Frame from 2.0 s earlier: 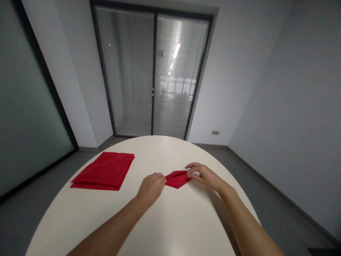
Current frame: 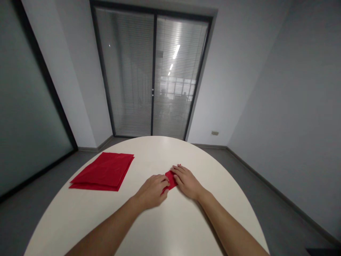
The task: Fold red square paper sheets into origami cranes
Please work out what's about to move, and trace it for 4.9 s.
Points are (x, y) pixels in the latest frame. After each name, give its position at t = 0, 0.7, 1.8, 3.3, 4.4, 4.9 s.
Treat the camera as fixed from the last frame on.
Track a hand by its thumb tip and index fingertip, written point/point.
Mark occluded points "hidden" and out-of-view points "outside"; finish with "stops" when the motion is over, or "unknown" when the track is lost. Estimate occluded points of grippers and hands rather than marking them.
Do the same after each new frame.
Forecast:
left hand: (166, 190)/(170, 188) (166, 190)/(174, 185) (166, 191)/(174, 187) (168, 196)/(176, 191) (170, 197)/(178, 186) (166, 188)/(172, 183)
right hand: (175, 176)/(171, 170) (185, 173)/(180, 173) (184, 169)/(183, 172) (182, 167)/(184, 165) (175, 177)/(175, 167) (176, 178)/(173, 168)

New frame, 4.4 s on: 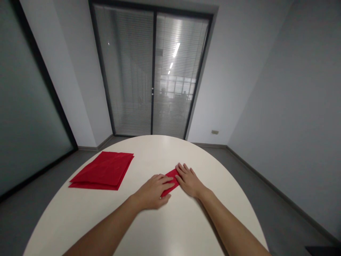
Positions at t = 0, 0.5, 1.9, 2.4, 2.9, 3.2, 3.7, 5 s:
partly folded red origami paper: (170, 181) (170, 177) (167, 175) (167, 173) (167, 173) (168, 175) stops
left hand: (170, 196)/(178, 185) (166, 187)/(172, 182) (160, 181)/(155, 172) (162, 181)/(160, 174) (167, 186)/(170, 175) (167, 185)/(171, 175) (166, 183)/(168, 178) (160, 182)/(167, 182)
right hand: (175, 176)/(175, 166) (175, 177)/(173, 167) (174, 182)/(171, 170) (173, 181)/(170, 171) (170, 183)/(168, 171) (169, 185)/(167, 170) (171, 182)/(169, 179) (182, 179)/(174, 181)

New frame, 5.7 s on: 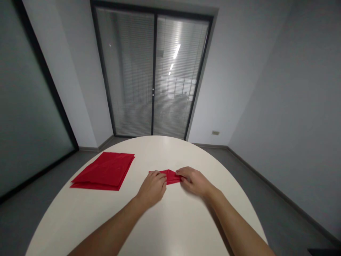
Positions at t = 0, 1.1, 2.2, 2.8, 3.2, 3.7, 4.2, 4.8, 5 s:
left hand: (165, 182)/(168, 181) (165, 182)/(169, 183) (163, 181)/(171, 180) (166, 189)/(171, 176) (166, 185)/(165, 173) (166, 187)/(170, 173) (167, 187)/(168, 174) (169, 187)/(171, 175) (169, 186)/(171, 176)
right hand: (184, 179)/(176, 176) (175, 188)/(170, 184) (174, 178)/(170, 178) (171, 181)/(167, 174) (168, 187)/(168, 172) (169, 188)/(168, 171) (173, 187)/(172, 171) (175, 185)/(170, 180) (180, 182)/(172, 182)

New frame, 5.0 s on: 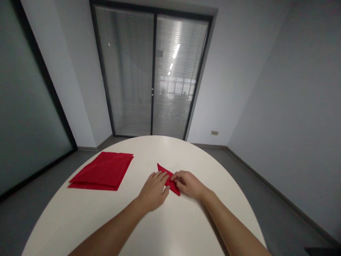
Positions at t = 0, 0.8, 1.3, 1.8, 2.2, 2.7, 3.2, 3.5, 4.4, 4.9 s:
left hand: (168, 186)/(170, 176) (166, 189)/(170, 179) (168, 184)/(169, 182) (166, 187)/(169, 183) (165, 188)/(171, 183) (169, 191)/(171, 184) (168, 188)/(167, 184) (164, 185)/(166, 183) (166, 188)/(166, 182) (162, 179)/(166, 179)
right hand: (178, 183)/(171, 182) (175, 181)/(168, 179) (175, 183)/(169, 179) (174, 183)/(169, 176) (175, 179)/(170, 172) (177, 177)/(173, 171) (177, 181)/(175, 175) (177, 179)/(175, 179) stops

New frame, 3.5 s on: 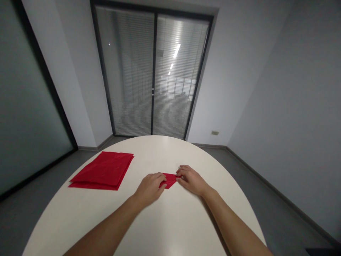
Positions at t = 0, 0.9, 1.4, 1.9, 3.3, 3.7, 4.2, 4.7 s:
left hand: (165, 184)/(167, 182) (167, 187)/(167, 181) (162, 178)/(166, 178) (163, 188)/(172, 175) (159, 173)/(158, 178) (158, 174)/(159, 173) (167, 185)/(173, 179) (167, 183)/(169, 182)
right hand: (178, 178)/(176, 178) (178, 175)/(176, 179) (177, 177)/(174, 178) (180, 172)/(177, 174) (176, 173)/(176, 179) (178, 174)/(178, 178) (176, 178)/(169, 173) (173, 182)/(170, 180)

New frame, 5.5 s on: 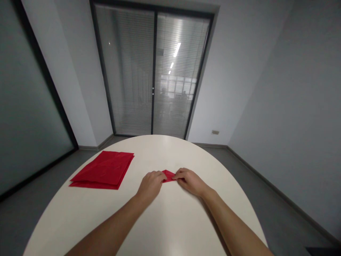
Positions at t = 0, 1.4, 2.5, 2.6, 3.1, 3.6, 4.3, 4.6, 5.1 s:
partly folded red origami paper: (169, 176) (168, 177) (170, 177) (171, 177) (171, 178) (171, 175) (175, 172) (173, 172) (172, 173)
left hand: (161, 180)/(167, 180) (165, 180)/(167, 177) (167, 182)/(170, 182) (166, 181)/(170, 181) (168, 187)/(172, 185) (168, 184)/(169, 184) (171, 189)/(175, 175) (171, 190)/(172, 177) (170, 186)/(167, 174)
right hand: (179, 179)/(171, 180) (176, 188)/(176, 193) (174, 179)/(169, 180) (175, 178)/(170, 179) (174, 178)/(168, 176) (171, 184)/(169, 171) (173, 181)/(175, 168) unknown

